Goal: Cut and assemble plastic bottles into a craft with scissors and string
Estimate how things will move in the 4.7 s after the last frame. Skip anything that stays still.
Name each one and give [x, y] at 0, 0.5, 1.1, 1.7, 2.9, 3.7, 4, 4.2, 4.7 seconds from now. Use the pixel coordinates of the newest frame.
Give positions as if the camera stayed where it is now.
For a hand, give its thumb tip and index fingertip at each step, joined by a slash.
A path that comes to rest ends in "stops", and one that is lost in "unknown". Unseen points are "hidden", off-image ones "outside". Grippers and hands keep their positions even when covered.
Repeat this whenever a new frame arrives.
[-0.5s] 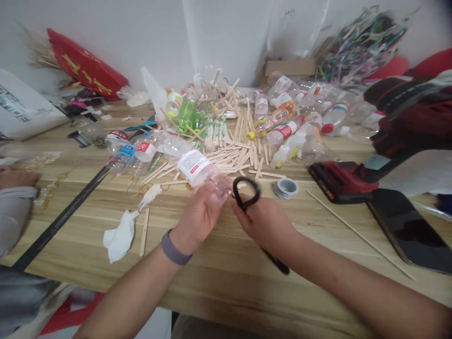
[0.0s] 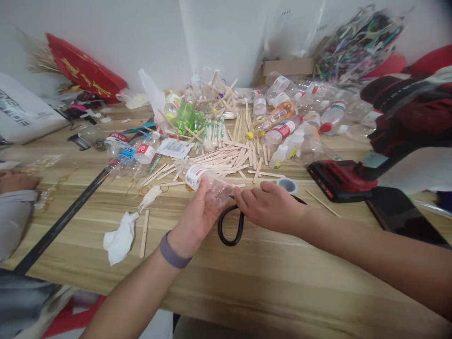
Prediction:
clear plastic bottle with white and red label: [203, 182] [204, 180] [203, 181] [203, 184] [202, 179] [204, 171] [207, 172] [204, 175] [208, 172]
large black scissors: [249, 213] [258, 218] [250, 213] [251, 214] hidden [263, 237] [260, 221] [256, 226] [261, 253]
left hand: [204, 176]/[222, 180] [197, 173]/[216, 176] [205, 175]/[219, 180] [206, 175]/[221, 183] [212, 177]/[218, 178] [208, 171]/[224, 174] [211, 174]/[223, 176] [219, 180]/[224, 183] [215, 178]/[230, 184]

